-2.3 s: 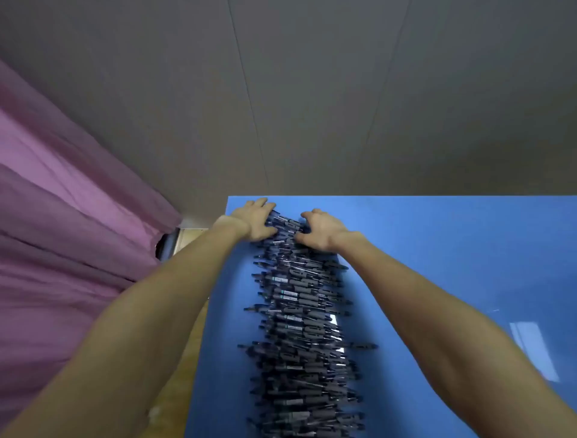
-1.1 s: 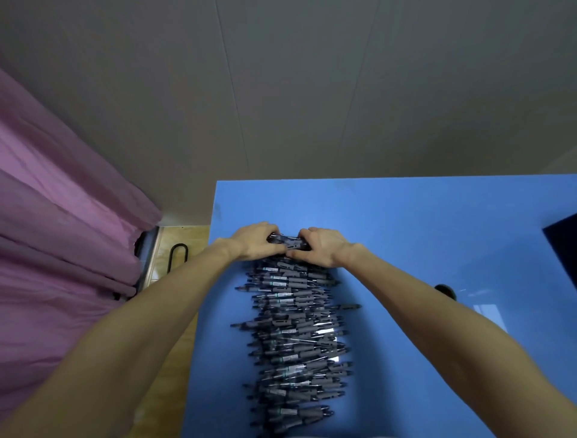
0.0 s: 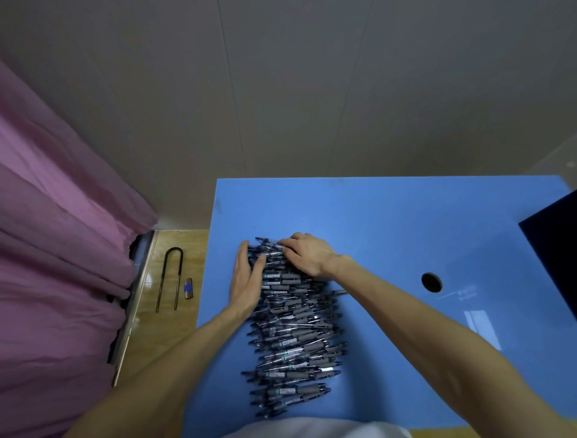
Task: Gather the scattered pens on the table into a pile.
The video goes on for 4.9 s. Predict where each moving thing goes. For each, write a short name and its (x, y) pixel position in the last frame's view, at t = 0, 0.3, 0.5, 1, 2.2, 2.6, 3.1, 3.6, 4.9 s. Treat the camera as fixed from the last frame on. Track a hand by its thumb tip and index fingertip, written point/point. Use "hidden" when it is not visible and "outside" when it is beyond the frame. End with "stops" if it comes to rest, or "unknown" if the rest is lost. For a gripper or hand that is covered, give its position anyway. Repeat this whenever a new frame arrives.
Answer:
pile of black and grey pens: (293, 325) (292, 325) (293, 325) (293, 320) (291, 298) (292, 304) (292, 308) (293, 318) (291, 319)
left hand: (261, 254)/(246, 241) (257, 254)/(239, 241) (262, 252)/(243, 241) (260, 248)/(250, 238) (266, 235)/(253, 223) (258, 225)/(245, 215) (269, 233)/(268, 224) (268, 243)/(265, 231) (258, 247)/(246, 236)
right hand: (284, 246)/(281, 242) (282, 252)/(273, 234) (277, 256)/(268, 236) (328, 246)/(333, 240) (279, 200)/(299, 199) (280, 224)/(281, 224) (305, 234)/(303, 224) (286, 249)/(285, 235) (280, 240)/(283, 228)

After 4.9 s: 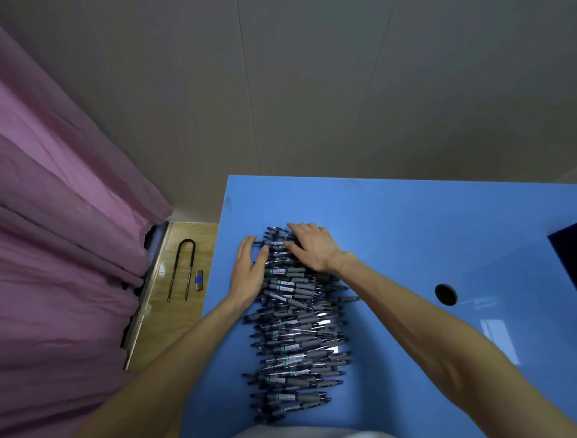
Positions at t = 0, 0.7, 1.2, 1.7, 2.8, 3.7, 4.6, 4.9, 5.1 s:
pile of black and grey pens: (296, 323) (294, 320) (288, 317) (290, 310) (294, 279) (294, 282) (294, 277) (294, 281) (294, 284)
left hand: (265, 248)/(254, 236) (289, 402)/(265, 314) (286, 410)/(284, 334) (288, 385)/(269, 330) (295, 338)/(238, 284) (291, 344)/(256, 292) (256, 291)/(234, 266) (266, 285)/(248, 259) (258, 274)/(246, 256)
right hand: (288, 242)/(292, 229) (301, 369)/(315, 312) (291, 408)/(303, 343) (294, 392)/(313, 331) (311, 340)/(370, 300) (301, 338)/(337, 304) (310, 370)/(311, 356) (294, 363)/(292, 350) (290, 359)/(288, 345)

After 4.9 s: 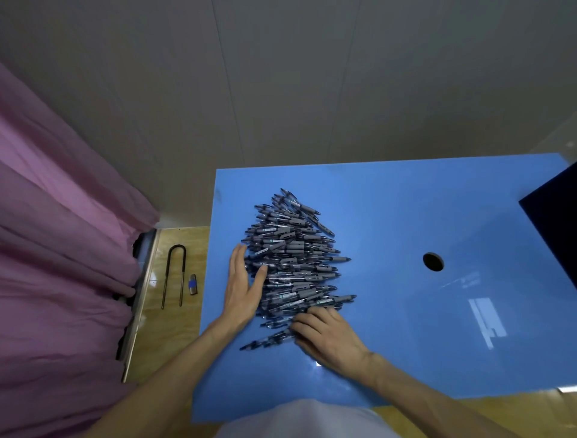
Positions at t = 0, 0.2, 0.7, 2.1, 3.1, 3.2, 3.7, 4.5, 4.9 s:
left hand: (263, 265)/(244, 244) (255, 256)/(242, 241) (260, 249)/(252, 236) (284, 287)/(252, 266) (261, 246)/(239, 237) (262, 229)/(241, 220) (273, 214)/(257, 201) (273, 221)/(257, 203) (279, 249)/(243, 227)
right hand: (297, 336)/(294, 325) (293, 334)/(289, 321) (292, 338)/(296, 330) (306, 315)/(338, 277) (330, 257)/(345, 230) (322, 232)/(337, 212) (286, 214)/(293, 211) (288, 220)/(291, 208) (282, 217)/(291, 202)

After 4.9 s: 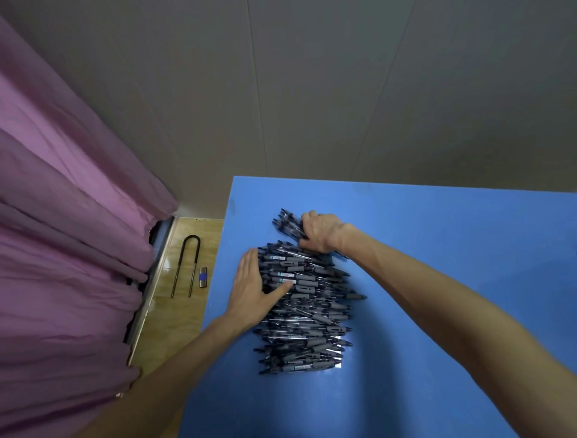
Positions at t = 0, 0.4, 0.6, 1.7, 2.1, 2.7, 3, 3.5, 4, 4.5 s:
black and grey pen: hidden hidden hidden hidden hidden hidden hidden (317, 235) (317, 235) (283, 210)
left hand: (289, 280)/(253, 247) (291, 288)/(262, 248) (288, 282)/(259, 248) (275, 261)/(268, 245) (278, 263)/(275, 247) (262, 250)/(271, 244) (248, 249)/(277, 253) (245, 252)/(265, 249) (265, 258)/(268, 248) (268, 255)/(269, 245)
right hand: (297, 240)/(309, 223) (302, 238)/(308, 223) (302, 236)/(312, 226) (300, 242)/(305, 228) (308, 237)/(310, 227) (305, 245)/(313, 245) (293, 263)/(296, 257) (280, 292)/(285, 261) (297, 277)/(306, 275) (279, 197)/(296, 206)

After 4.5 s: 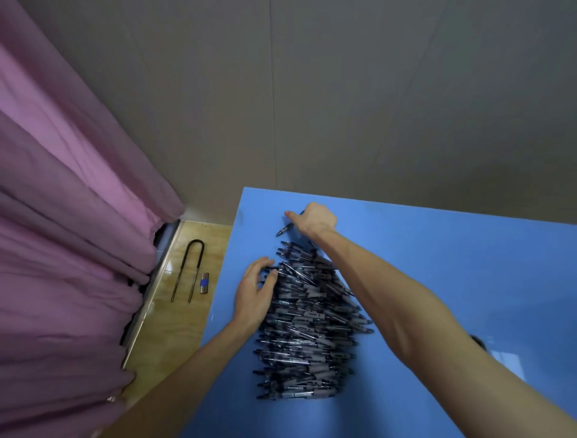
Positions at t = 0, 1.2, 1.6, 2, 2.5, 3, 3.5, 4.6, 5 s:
black and grey pen: (291, 225) (320, 256) hidden hidden hidden hidden hidden hidden hidden
left hand: (274, 271)/(275, 260) (278, 282)/(270, 264) (276, 264)/(255, 247) (283, 254)/(271, 239) (279, 310)/(260, 279) (279, 315)/(252, 282) (286, 313)/(251, 278) (294, 416)/(259, 332) (285, 402)/(246, 325)
right hand: (289, 212)/(305, 222) (312, 254)/(316, 261) (300, 260)/(298, 256) (361, 256)/(363, 252) (348, 316)/(363, 300) (339, 327)/(367, 310) (326, 326)/(363, 306) (310, 398)/(359, 347) (298, 399)/(353, 352)

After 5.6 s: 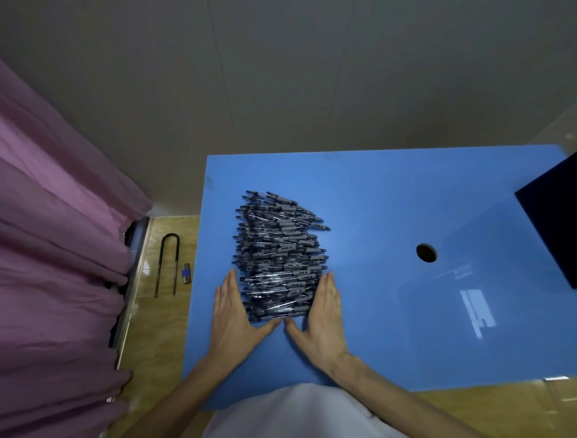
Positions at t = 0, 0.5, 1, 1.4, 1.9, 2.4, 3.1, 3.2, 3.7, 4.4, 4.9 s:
left hand: (282, 315)/(233, 269) (281, 315)/(234, 268) (288, 322)/(233, 260) (288, 287)/(235, 249) (278, 281)/(236, 250) (272, 278)/(232, 244) (256, 236)/(222, 221) (261, 228)/(228, 214) (258, 215)/(227, 207) (268, 212)/(238, 194) (263, 210)/(242, 186)
right hand: (285, 315)/(324, 274) (292, 320)/(322, 281) (307, 310)/(330, 263) (295, 273)/(329, 248) (303, 274)/(332, 252) (300, 270)/(328, 247) (308, 236)/(337, 226) (301, 231)/(331, 222) (301, 228)/(331, 217) (294, 220)/(319, 204) (281, 205)/(275, 196)

